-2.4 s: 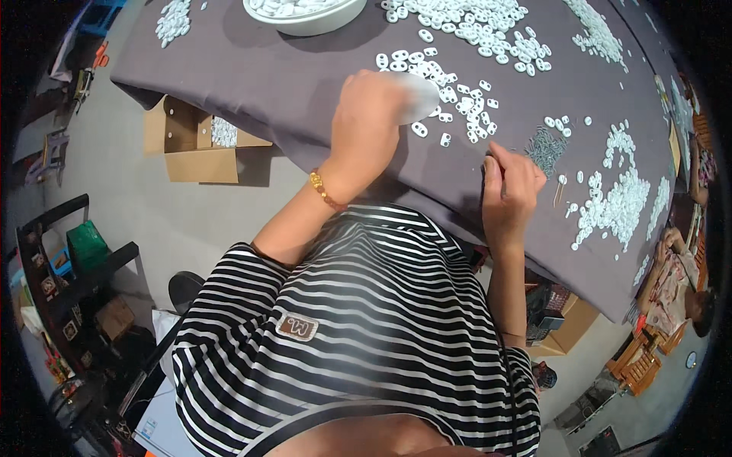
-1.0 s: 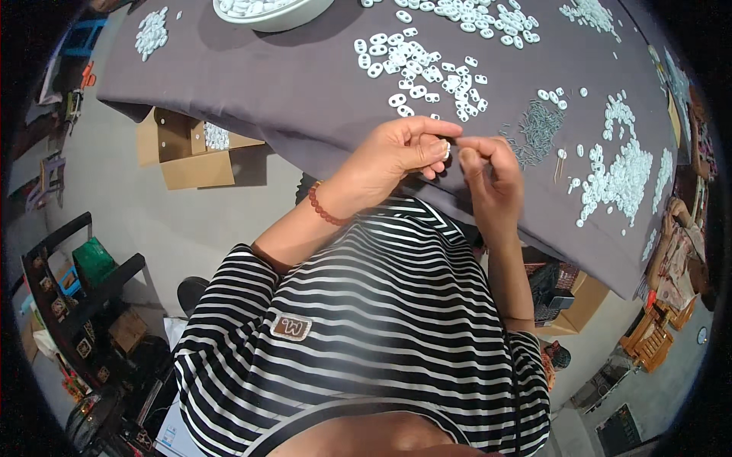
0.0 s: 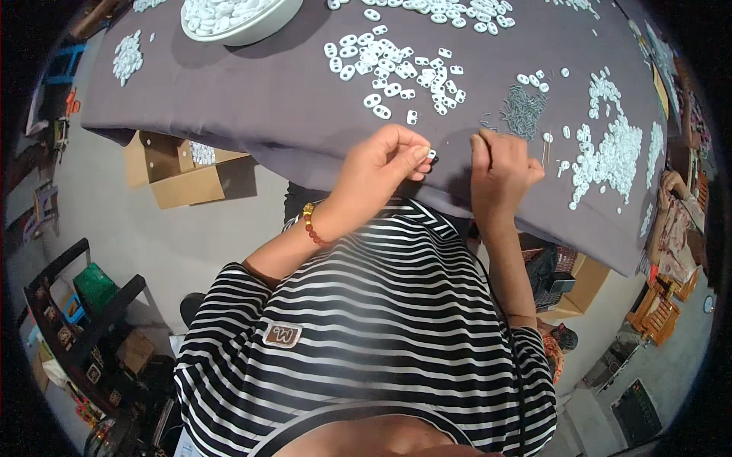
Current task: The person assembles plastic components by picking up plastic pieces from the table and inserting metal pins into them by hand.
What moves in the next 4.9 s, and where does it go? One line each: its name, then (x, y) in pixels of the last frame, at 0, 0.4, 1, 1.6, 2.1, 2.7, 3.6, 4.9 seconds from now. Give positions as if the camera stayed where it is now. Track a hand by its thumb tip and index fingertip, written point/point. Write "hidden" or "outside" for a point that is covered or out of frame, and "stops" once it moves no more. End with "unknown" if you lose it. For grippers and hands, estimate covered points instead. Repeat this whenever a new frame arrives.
small white two-hole plastic insert: (431, 154) (430, 145) stops
left hand: (421, 150)/(425, 150) (419, 139)/(425, 134) stops
right hand: (481, 140)/(482, 135) (471, 138)/(478, 139) (442, 133)/(445, 134) (435, 137)/(439, 138) stops

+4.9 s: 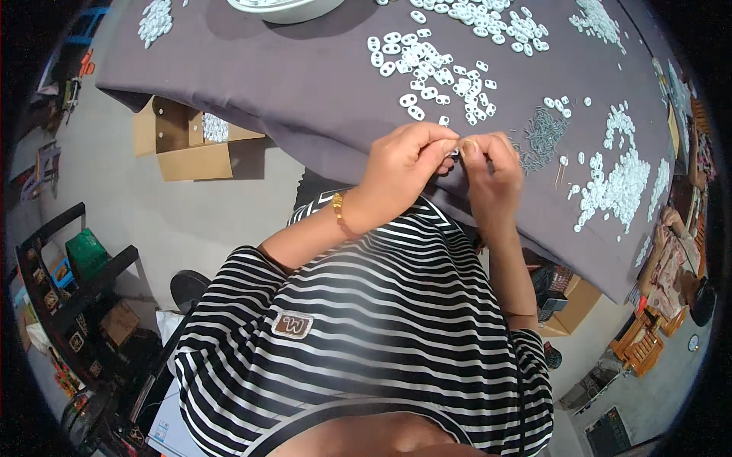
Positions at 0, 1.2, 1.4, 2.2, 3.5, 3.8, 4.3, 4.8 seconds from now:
small white two-hole plastic insert: (454, 151) (410, 121) (421, 119) (443, 124) (447, 127) (452, 125) hidden hidden
white oval plastic shell: hidden hidden (442, 95) (461, 116) (453, 122) (455, 123) (451, 126) (453, 131)
left hand: (447, 144)/(452, 138) (399, 115)/(406, 111) (411, 113)/(416, 112) (437, 120)/(438, 116) (440, 117)/(449, 112) (441, 123)/(451, 111) (439, 125)/(447, 114) (441, 133)/(450, 121)
right hand: (468, 144)/(465, 145) (438, 100)/(437, 90) (446, 101)/(448, 93) (469, 119)/(461, 110) (449, 135)/(455, 118) (451, 136)/(458, 115) (446, 138)/(458, 117) (452, 144)/(459, 122)

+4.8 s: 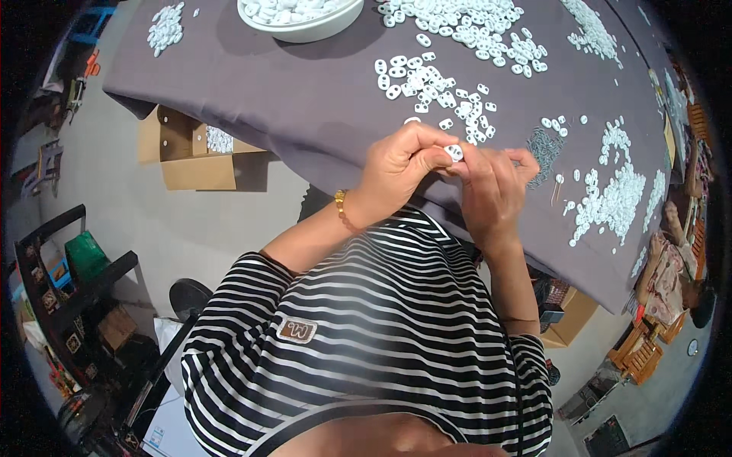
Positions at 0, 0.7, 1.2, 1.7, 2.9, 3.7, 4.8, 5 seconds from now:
white oval plastic shell: (454, 153) (454, 142) (393, 51) hidden hidden hidden hidden hidden
left hand: (443, 154)/(451, 144) (443, 143)/(448, 132) (385, 63)/(383, 53) (389, 69)/(389, 57) (440, 148)/(443, 140) (442, 153)/(445, 146) stops
right hand: (452, 165)/(460, 145) (453, 155)/(459, 132) (472, 155)/(480, 130) (491, 164)/(493, 148) (530, 172)/(537, 159) (511, 179)/(514, 169) (515, 171)/(517, 167) (505, 175)/(510, 174)

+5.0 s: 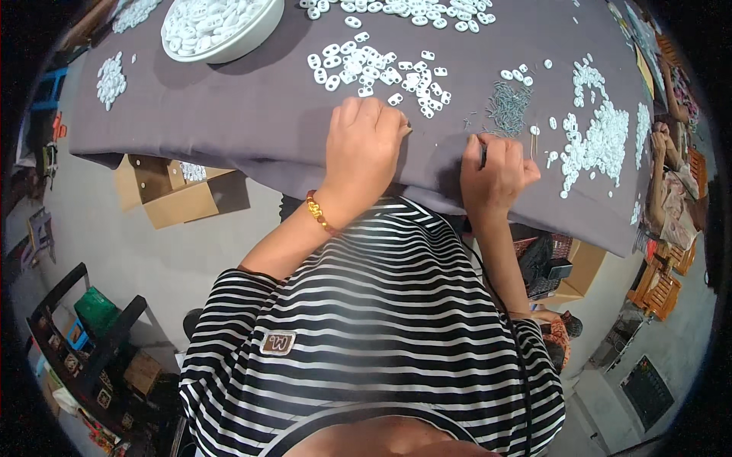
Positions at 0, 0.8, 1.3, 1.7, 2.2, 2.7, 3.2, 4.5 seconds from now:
small white two-hole plastic insert: hidden (416, 132) (432, 145) (426, 131) (421, 127) (420, 132) (420, 125) (348, 106)
thin metal pin: hidden hidden hidden (443, 133) (428, 127) (425, 130) (430, 126) hidden
left hand: (402, 132)/(400, 125) (405, 133)/(403, 128) (429, 139)/(433, 130) (417, 125)/(422, 126) (411, 130)/(414, 125) (413, 132)/(411, 125) (411, 126)/(416, 122) (340, 108)/(345, 101)
right hand: (475, 140)/(480, 137) (475, 138)/(477, 135) (480, 140)/(482, 140) (450, 132)/(451, 128) (436, 127)/(435, 123) (430, 129)/(433, 129) (437, 124)/(435, 122) (406, 100)/(393, 88)

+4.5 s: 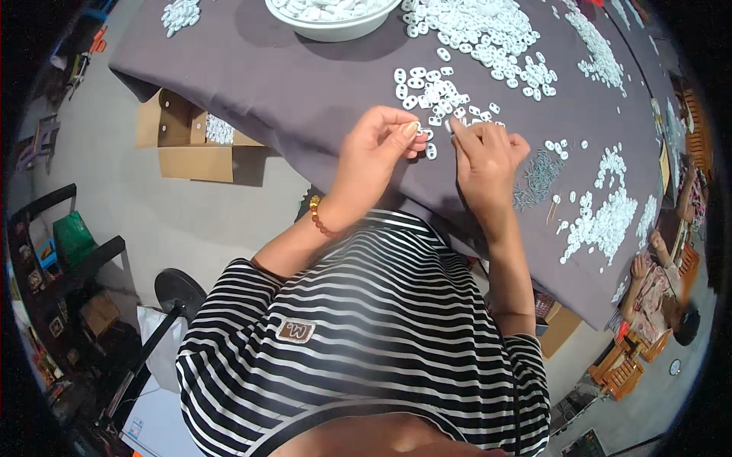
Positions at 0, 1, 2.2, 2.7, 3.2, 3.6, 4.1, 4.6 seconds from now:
small white two-hole plastic insert: (416, 128) hidden (468, 147) (468, 150) (472, 149) (474, 153) hidden hidden
white oval plastic shell: (427, 134) (426, 134) (486, 149) (481, 150) stops
right hand: (462, 140)/(455, 126) (429, 141)/(433, 131) (494, 155)/(486, 142) (489, 156)/(484, 141) (480, 156)/(483, 145) (475, 162)/(486, 143) (470, 163)/(484, 145) (474, 160)/(485, 139)

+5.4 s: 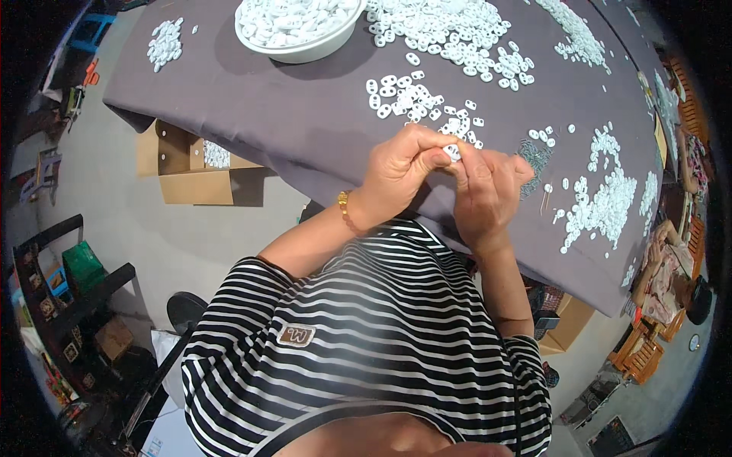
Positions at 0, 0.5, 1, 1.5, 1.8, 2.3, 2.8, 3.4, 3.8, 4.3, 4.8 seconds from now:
left hand: (446, 154)/(453, 144) (439, 144)/(445, 131) (316, 22)/(317, 10) (386, 99)/(390, 92) (406, 127)/(404, 123) (409, 130)/(408, 125) (435, 174)/(438, 164) (435, 174)/(437, 164) (441, 176)/(448, 168) (436, 166)/(445, 162) (433, 163)/(440, 157)
right hand: (448, 162)/(458, 141) (447, 156)/(461, 126) (472, 167)/(475, 150) (481, 170)/(479, 155) (486, 176)/(486, 160) (522, 181)/(528, 172) (491, 182)/(498, 177) (485, 180)/(493, 180) (484, 179)/(490, 179) (460, 170)/(464, 167) (458, 167)/(460, 166)

